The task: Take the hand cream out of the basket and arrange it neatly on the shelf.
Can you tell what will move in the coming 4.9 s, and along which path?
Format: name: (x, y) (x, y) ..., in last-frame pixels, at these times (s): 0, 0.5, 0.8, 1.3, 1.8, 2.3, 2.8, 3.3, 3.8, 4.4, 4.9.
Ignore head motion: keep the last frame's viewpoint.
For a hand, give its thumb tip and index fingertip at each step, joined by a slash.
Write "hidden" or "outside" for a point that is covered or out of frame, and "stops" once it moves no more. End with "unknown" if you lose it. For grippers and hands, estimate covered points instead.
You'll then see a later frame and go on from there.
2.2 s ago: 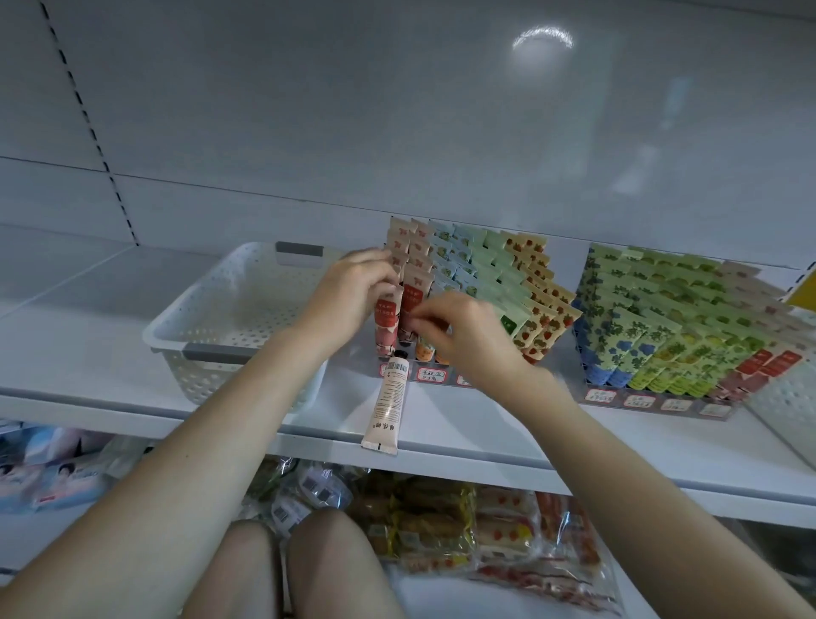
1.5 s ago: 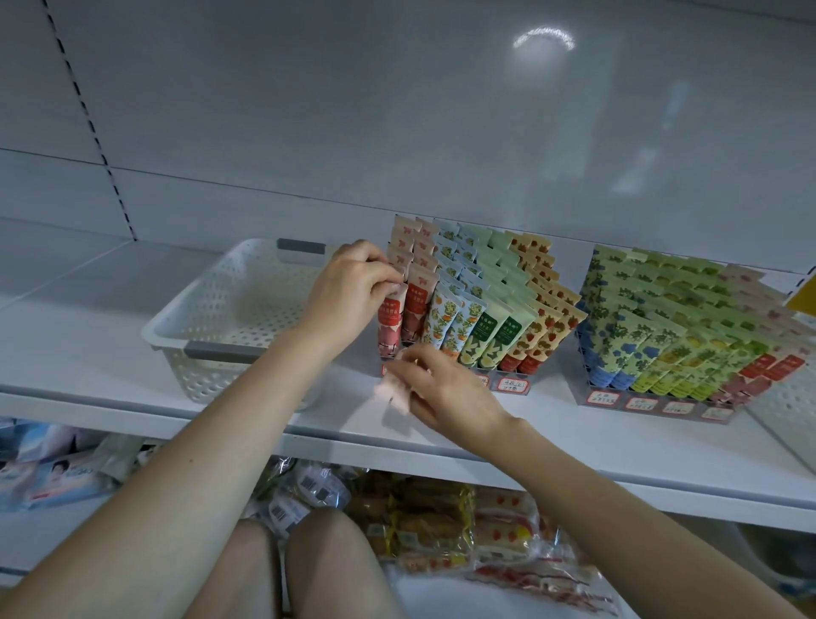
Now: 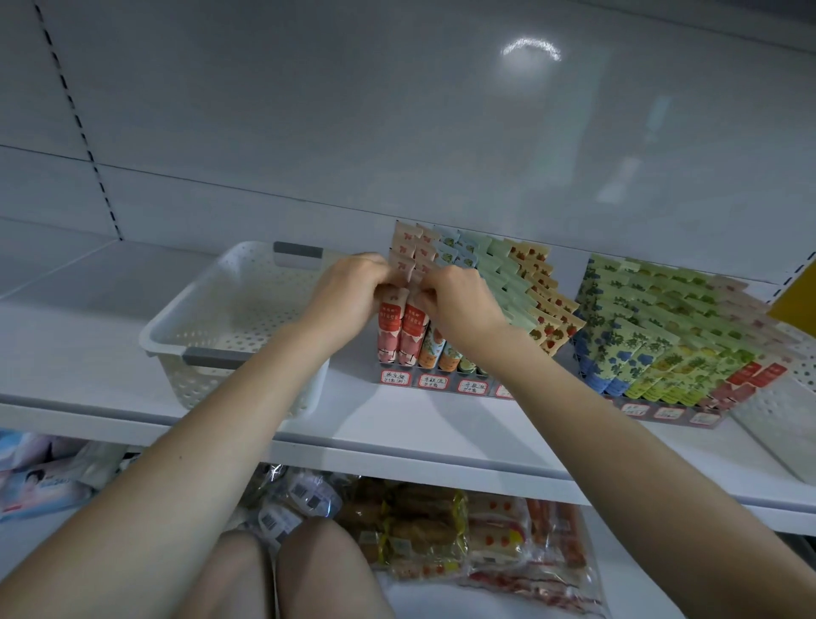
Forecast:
pink hand cream tube with red label: (389, 327) (393, 327) (392, 328) (392, 325) (392, 325) (392, 325) (392, 325) (392, 325) (392, 325) (372, 357) (381, 347)
left hand: (397, 290)/(407, 287) (411, 280)/(411, 288) (386, 291)/(397, 290) (389, 286)/(399, 287) (387, 291)/(395, 283) (390, 295)/(400, 296) (376, 270)/(380, 265) (388, 263)/(392, 257) (387, 263)/(395, 261) (407, 329)/(381, 302) (366, 330)/(363, 337)
right hand: (428, 286)/(428, 306) (443, 291)/(427, 300) (437, 285)/(428, 295) (438, 285)/(425, 293) (436, 291)/(430, 295) (437, 288)/(429, 291) (448, 274)/(443, 287) (441, 268)/(432, 267) (445, 266)/(435, 270) (436, 256)/(426, 259) (437, 280)/(429, 285)

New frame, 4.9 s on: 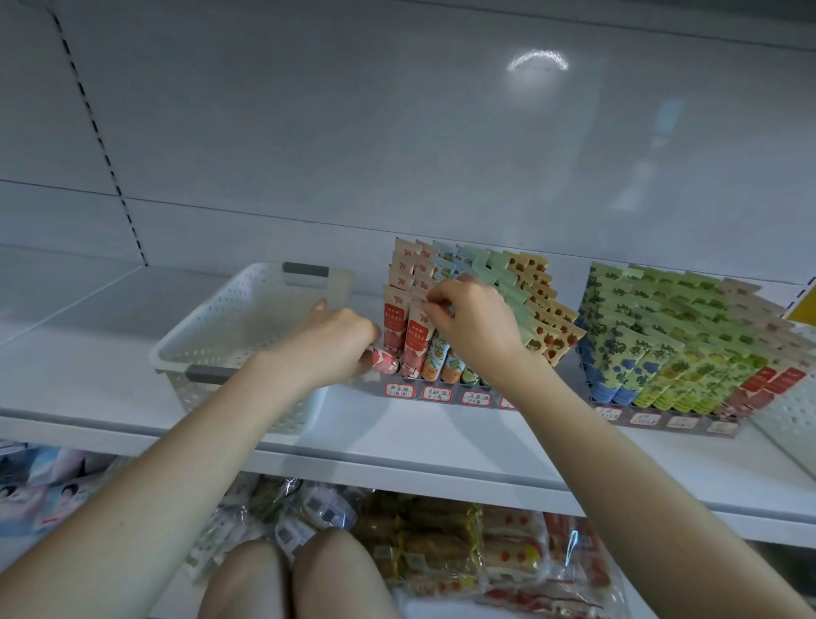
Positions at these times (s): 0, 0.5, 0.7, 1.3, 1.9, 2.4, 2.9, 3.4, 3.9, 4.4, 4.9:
pink hand cream tube with red label: (381, 361) (390, 340) (389, 340) (393, 341) (393, 338) (402, 349) stops
left hand: (367, 345)/(364, 352) (387, 316)/(401, 308) (383, 321)/(397, 298) (383, 328)/(396, 313) (382, 298)/(391, 292) (381, 252)/(383, 246) (438, 289)/(442, 282) (449, 327)/(453, 313) (463, 304)/(458, 295) (459, 310)/(452, 300) (439, 271)/(438, 260)
right hand: (433, 294)/(427, 299) (433, 294)/(431, 302) (437, 296)/(430, 301) (441, 297)/(430, 302) (434, 294)/(432, 305) (482, 248)/(475, 252) (504, 270)/(499, 278) (466, 315)/(468, 318) (467, 308)/(462, 311) (465, 308)/(465, 308) (507, 269)/(500, 260)

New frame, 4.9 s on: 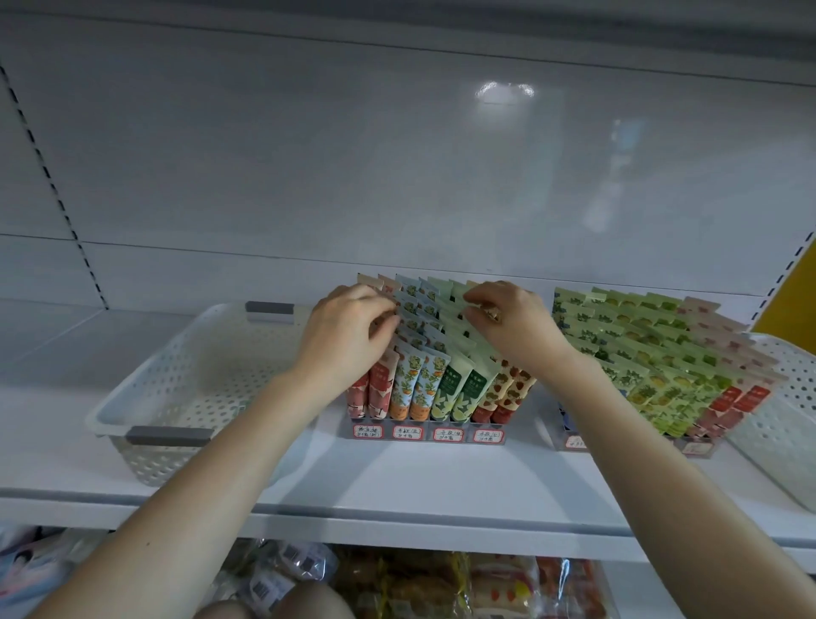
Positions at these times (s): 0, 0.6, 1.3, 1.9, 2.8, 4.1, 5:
left hand: (398, 310)/(397, 297) (457, 357)/(454, 340) (449, 317)/(463, 306) (449, 309)/(456, 290) (396, 280)/(425, 273) (420, 309)/(417, 303) (426, 304)/(423, 298)
right hand: (468, 302)/(462, 293) (506, 318)/(504, 326) (494, 312)/(486, 317) (485, 301)/(472, 299) (470, 277)/(445, 276) (436, 309)/(431, 313) (447, 307)/(443, 311)

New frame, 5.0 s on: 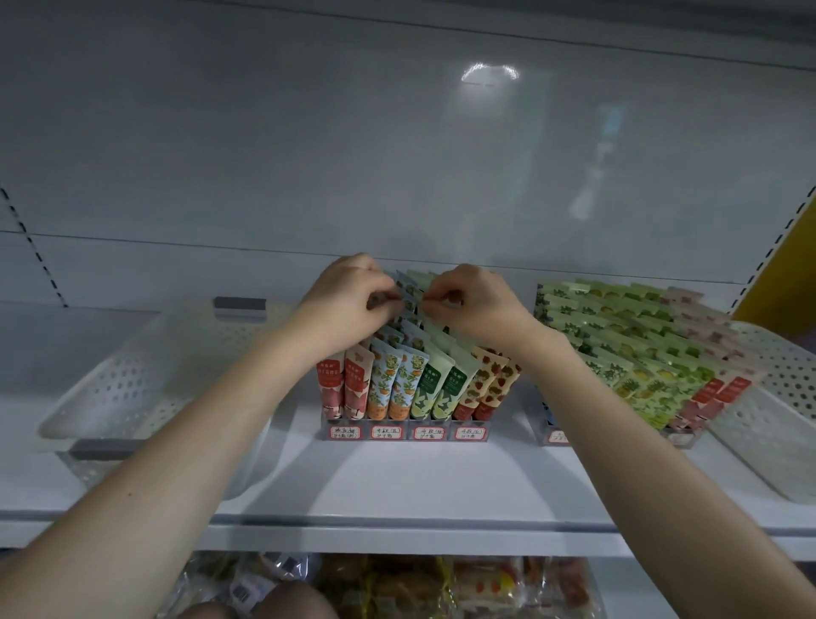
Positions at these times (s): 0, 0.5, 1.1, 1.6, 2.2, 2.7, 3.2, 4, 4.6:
left hand: (403, 298)/(400, 292) (472, 346)/(474, 339) (480, 359)/(476, 358) (450, 287)/(468, 268) (468, 328)/(483, 332) (467, 326)/(487, 312) (461, 319)/(482, 304) (458, 286)/(467, 265) (460, 276)/(460, 257)
right hand: (425, 301)/(421, 305) (531, 330)/(520, 331) (521, 345)/(511, 347) (521, 306)/(501, 300) (521, 323)/(496, 327) (526, 315)/(499, 314) (525, 338)/(500, 340) (517, 300)/(485, 284) (511, 278)/(484, 266)

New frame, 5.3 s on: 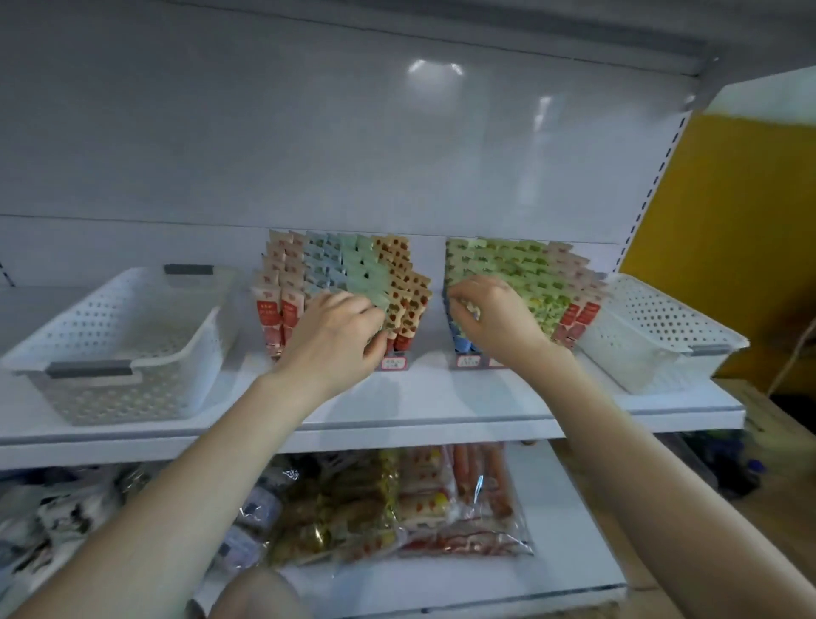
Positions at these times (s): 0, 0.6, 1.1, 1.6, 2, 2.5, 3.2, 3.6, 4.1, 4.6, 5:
left hand: (382, 331)/(365, 346) (455, 381)/(441, 359) (442, 292)/(438, 286) (466, 269)/(464, 270) (470, 268)/(471, 270) (470, 284)/(466, 282) (469, 290)/(469, 290) (460, 262)/(459, 261) (455, 252)/(459, 260) (447, 236)/(449, 238) (449, 243)/(453, 253)
right hand: (459, 301)/(448, 294) (597, 373)/(582, 350) (524, 285)/(520, 279) (482, 288)/(484, 288) (491, 295)/(488, 299) (490, 288)/(485, 289) (498, 285)/(492, 286) (508, 266)/(500, 267) (493, 263)/(488, 270) (494, 254)/(488, 259) (486, 251)/(482, 255)

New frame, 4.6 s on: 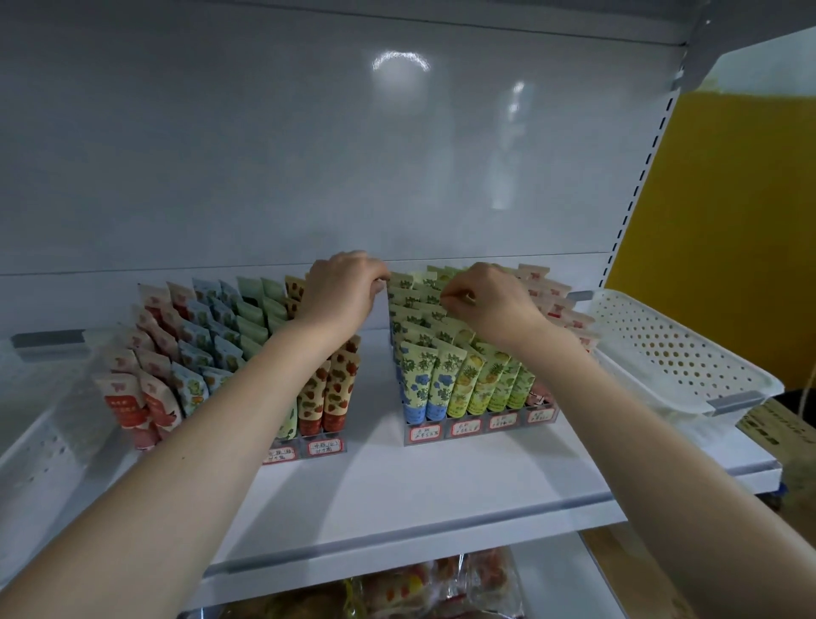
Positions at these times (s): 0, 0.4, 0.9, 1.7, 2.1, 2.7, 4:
left hand: (381, 273)/(387, 273) (387, 280)/(395, 291) (388, 262)/(397, 269) (399, 260)/(404, 256) (432, 299)/(434, 297) (490, 347)/(484, 336) (462, 306)/(453, 314)
right hand: (445, 293)/(439, 299) (434, 290)/(431, 293) (441, 278)/(431, 281) (449, 253)/(436, 253) (527, 301)/(515, 296) (503, 342)/(498, 339) (497, 310)/(489, 310)

